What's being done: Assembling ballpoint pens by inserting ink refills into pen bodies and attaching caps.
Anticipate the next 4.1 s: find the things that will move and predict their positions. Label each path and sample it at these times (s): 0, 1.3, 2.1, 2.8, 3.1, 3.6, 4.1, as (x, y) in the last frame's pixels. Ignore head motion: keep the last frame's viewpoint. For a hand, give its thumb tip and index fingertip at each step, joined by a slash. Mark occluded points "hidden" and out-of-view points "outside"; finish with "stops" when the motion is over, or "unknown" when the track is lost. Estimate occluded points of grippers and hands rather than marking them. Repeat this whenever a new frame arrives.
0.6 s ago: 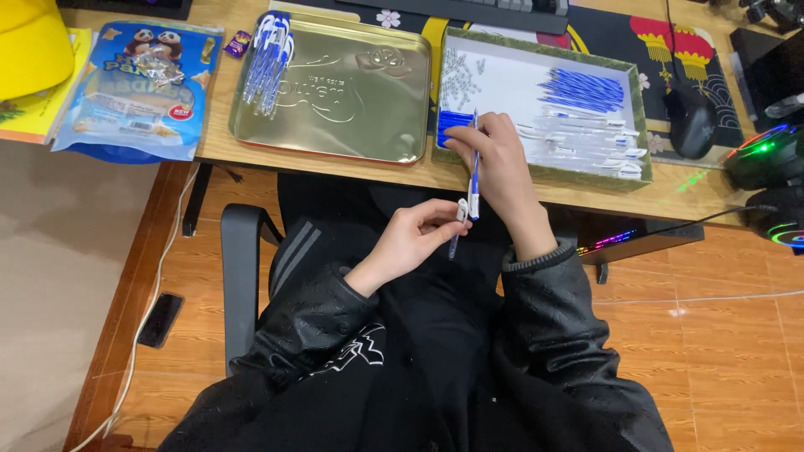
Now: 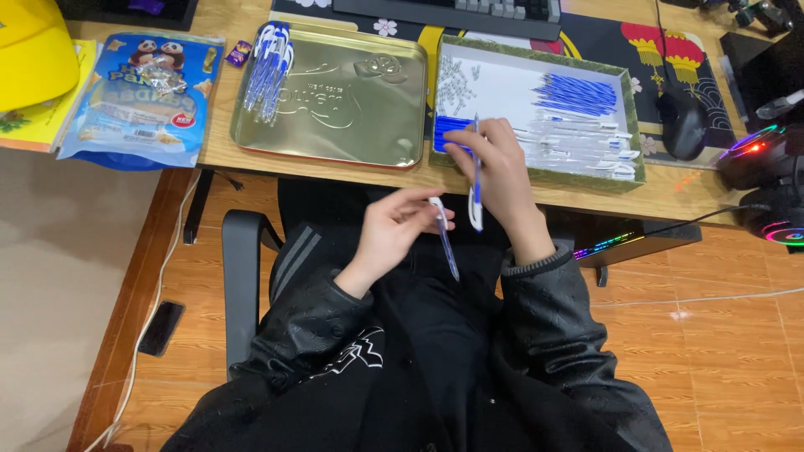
blue and white ballpoint pen: (476, 178) (555, 184) (453, 199) (614, 104) (651, 122) (638, 133) (638, 150)
clear pen barrel with white clip: (443, 234) (487, 131) (412, 178) (584, 81) (580, 117) (570, 115) (570, 115)
blue ink refill: (447, 246) (453, 172) (413, 163) (584, 84) hidden hidden hidden
left hand: (439, 209)/(444, 188) (428, 198)/(439, 199) (409, 188)/(416, 189) (410, 185)/(432, 190) (414, 187)/(435, 193) (415, 186)/(434, 194) (291, 93)/(288, 89)
right hand: (446, 150)/(446, 141) (474, 133)/(472, 135) (410, 179)/(394, 159) (622, 97)/(607, 85) (613, 121)/(616, 114) (606, 137)/(604, 132) (600, 132)/(595, 126)

